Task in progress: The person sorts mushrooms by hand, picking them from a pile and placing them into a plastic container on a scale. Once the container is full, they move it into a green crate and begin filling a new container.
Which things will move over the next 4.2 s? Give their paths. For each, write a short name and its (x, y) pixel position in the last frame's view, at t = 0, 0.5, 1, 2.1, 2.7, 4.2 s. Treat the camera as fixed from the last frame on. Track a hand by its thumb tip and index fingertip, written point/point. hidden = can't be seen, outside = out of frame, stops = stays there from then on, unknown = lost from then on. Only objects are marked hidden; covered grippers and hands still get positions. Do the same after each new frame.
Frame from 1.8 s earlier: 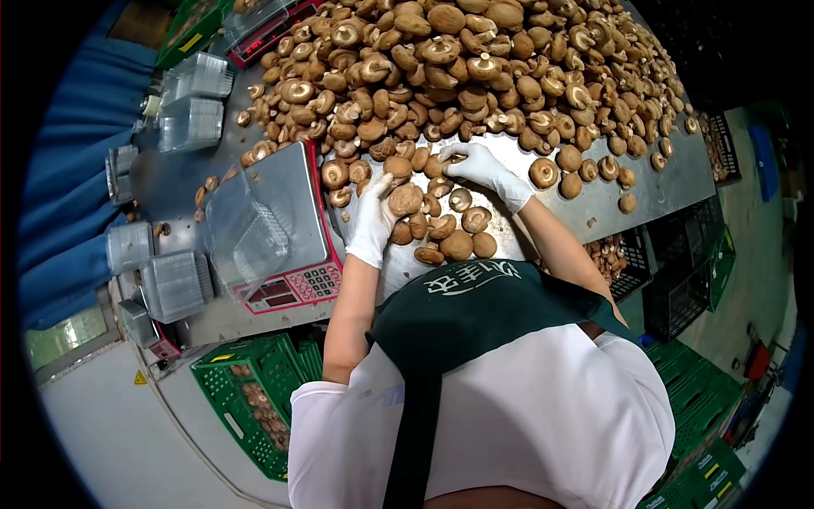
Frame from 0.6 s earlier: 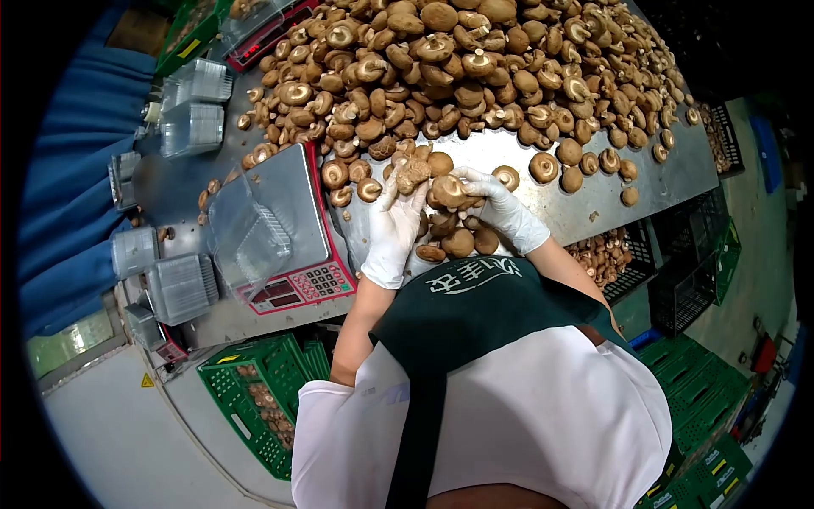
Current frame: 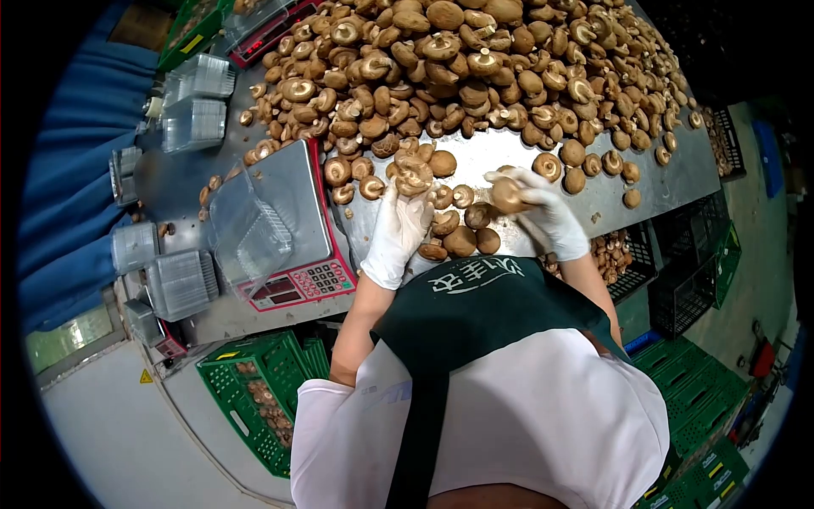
large brown mushroom: (413, 178) (426, 181) (400, 195) hidden hidden hidden
brown mushroom: hidden hidden hidden (486, 161) (526, 175) hidden
left hand: (386, 178)/(416, 173) (408, 188)/(431, 168) (385, 188)/(410, 189) (417, 160)/(413, 138) (393, 173)/(379, 150) (421, 243)/(386, 199)
right hand: (523, 196)/(502, 183) (601, 224)/(595, 207) (421, 170)/(413, 148) (471, 137)/(467, 141) (521, 175)/(516, 162) (451, 191)/(457, 176)

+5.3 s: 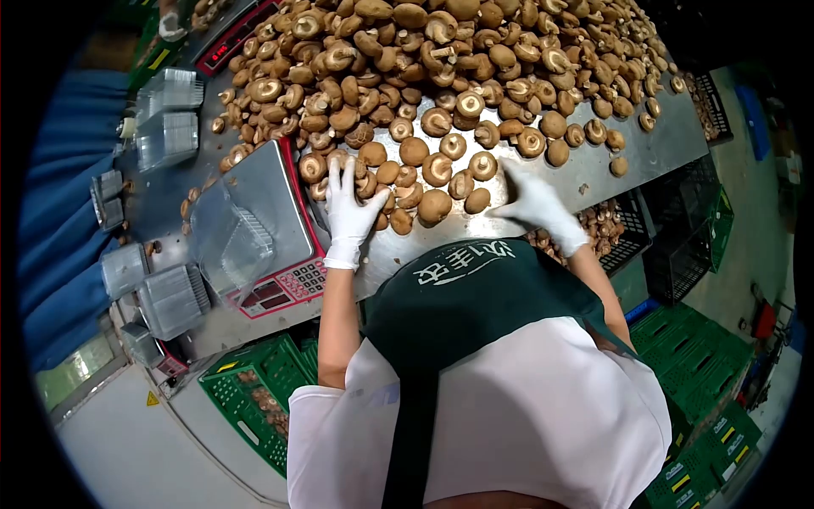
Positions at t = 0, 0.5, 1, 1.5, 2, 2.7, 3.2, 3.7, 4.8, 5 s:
handful of brown mushrooms: (417, 193) (409, 205) (416, 206) (413, 217) (252, 240) (160, 293) (151, 322) stops
brown mushroom: hidden hidden hidden hidden hidden hidden (233, 258) (233, 258) (191, 228) (346, 150)
left hand: (386, 193)/(347, 156) (416, 243)/(372, 191) (415, 245)/(398, 186) (418, 254)/(400, 197) (315, 263)/(268, 207) (218, 283)/(185, 254) (183, 293)/(172, 277) (207, 276)/(182, 248) (208, 289)/(188, 276) (204, 291)/(188, 277)
right hand: (494, 212)/(502, 157) (450, 223)/(439, 161) (445, 229)/(429, 163) (442, 241)/(433, 175) (340, 244)/(307, 163) (222, 269)/(185, 246) (231, 266)/(209, 234) (240, 241)/(235, 217) (196, 232)/(189, 218) (342, 148)/(342, 133)

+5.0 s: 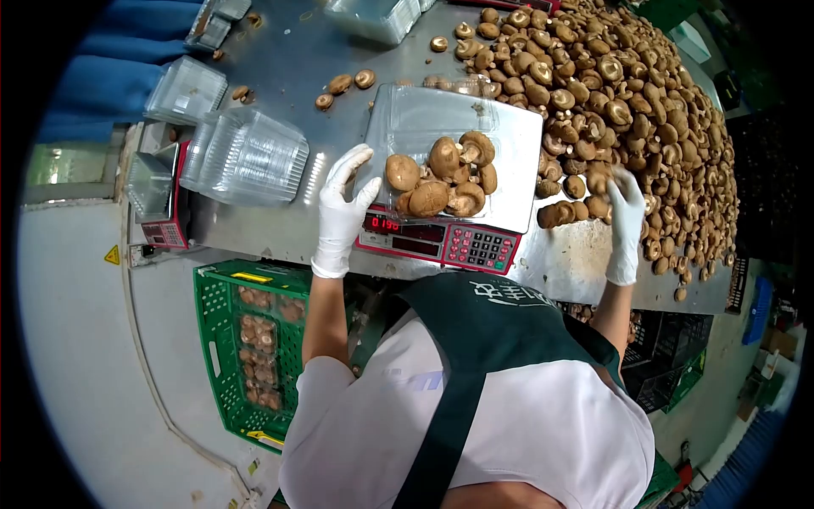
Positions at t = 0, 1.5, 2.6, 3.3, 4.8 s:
clear plastic clamshell container: (436, 159) (436, 159) (433, 166) (436, 178) (373, 290)
handful of brown mushrooms: (440, 177) (440, 177) (440, 178) (442, 178) (356, 313)
left hand: (377, 182)/(366, 151) (456, 169)/(450, 130) (384, 95)/(377, 98) (391, 212)/(386, 200) (330, 323)/(323, 286)
right hand: (608, 181)/(609, 170) (554, 187)/(570, 166) (460, 163)/(444, 133) (498, 203)/(498, 206) (407, 303)/(393, 288)

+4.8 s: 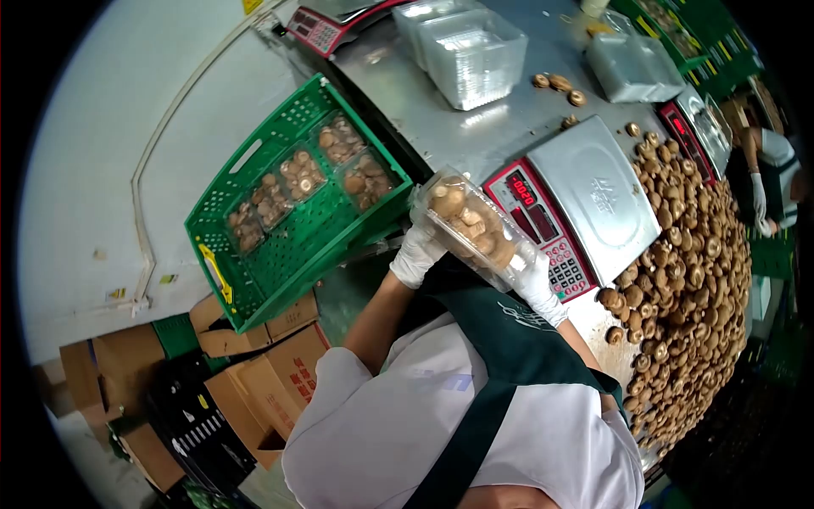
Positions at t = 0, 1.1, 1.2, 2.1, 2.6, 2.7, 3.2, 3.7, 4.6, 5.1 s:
clear plastic clamshell container: (471, 227) (344, 146) hidden hidden hidden hidden hidden hidden hidden hidden
clear plastic clamshell container: hidden hidden hidden outside (593, 175) (615, 192) stops
handful of brown mushrooms: (471, 225) (344, 146) hidden hidden hidden hidden hidden hidden hidden hidden
small brown mushroom: hidden hidden hidden (609, 299) (609, 299) (609, 299) (630, 325) (675, 393) stops
brown mushroom: hidden hidden hidden hidden hidden hidden hidden hidden (640, 349) (621, 413)
left hand: (439, 214)/(453, 184) (346, 131)/(335, 123) (404, 69)/(399, 52) (563, 53)/(564, 50) (597, 230)/(604, 216) (627, 256)/(638, 243) (605, 316)/(620, 302) (637, 304)/(652, 275) (607, 314)/(621, 298) (609, 339)/(624, 324)
right hand: (497, 258)/(503, 237) (511, 268)/(511, 262) (518, 275)/(517, 268) (590, 345)/(586, 340) (635, 338)/(645, 332) (631, 358)/(636, 354) (612, 414)/(611, 410) (602, 409)/(601, 407) (639, 349)/(642, 338) (620, 409)/(620, 407)

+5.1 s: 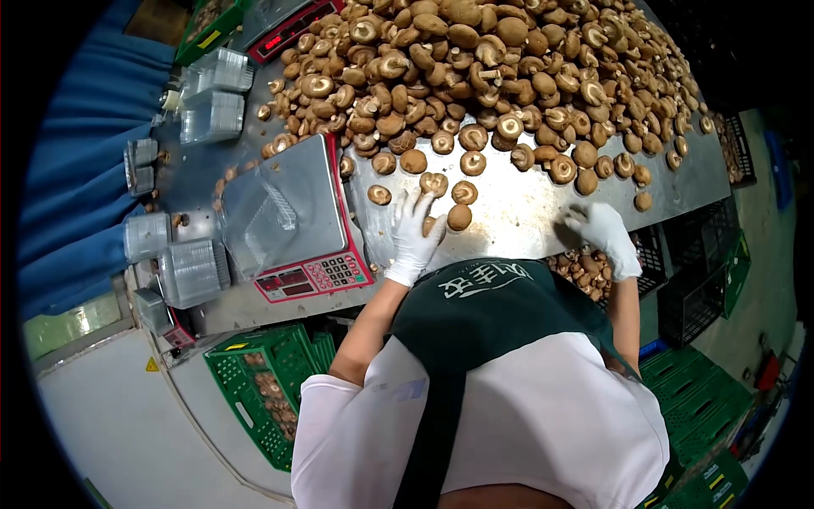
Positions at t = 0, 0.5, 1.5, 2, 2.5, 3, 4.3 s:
brown mushroom: hidden hidden (445, 157) (446, 159) (612, 229) hidden hidden
left hand: (443, 219)/(431, 194) (418, 186)/(391, 150) (410, 216)/(384, 190) (393, 166)/(377, 142) (397, 204)/(389, 189) (407, 196)/(384, 163) (404, 237)/(399, 204)
right hand: (566, 220)/(571, 210) (437, 168)/(429, 141) (463, 173)/(458, 157) (442, 163)/(435, 151) (601, 232)/(606, 225) (443, 182)/(441, 152) (487, 206)/(492, 156)

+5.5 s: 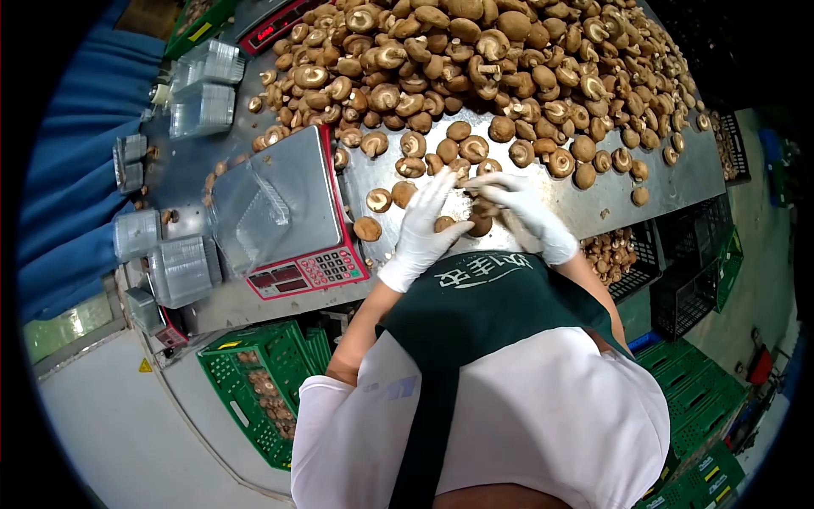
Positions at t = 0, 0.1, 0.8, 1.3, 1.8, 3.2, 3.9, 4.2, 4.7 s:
handful of brown mushrooms: (452, 188) (452, 188) (448, 181) (452, 202) (456, 203) (239, 233) (244, 228) stops
brown mushroom: (476, 191) (536, 197) hidden hidden hidden hidden hidden hidden hidden
pale-rimmed mushroom: (379, 200) (379, 200) (379, 200) (379, 200) (379, 200) (379, 200) (379, 200) (379, 200) (282, 229)
few brown mushrooms: hidden hidden hidden hidden hidden (431, 186) (446, 169) (460, 158) (350, 196)
left hand: (465, 221)/(452, 175) (431, 220)/(411, 185) (444, 222)/(402, 160) (458, 230)/(428, 175) (463, 235)/(443, 173) (246, 258)/(221, 216) (389, 245)/(391, 230) (391, 231)/(398, 213) (287, 228)/(274, 206)
right hand: (483, 190)/(472, 183) (534, 197)/(527, 193) (472, 204)/(491, 137) (470, 212)/(452, 163) (468, 213)/(463, 166) (253, 224)/(227, 199) (441, 187)/(451, 160) (462, 156)/(467, 150) (383, 166)/(373, 170)

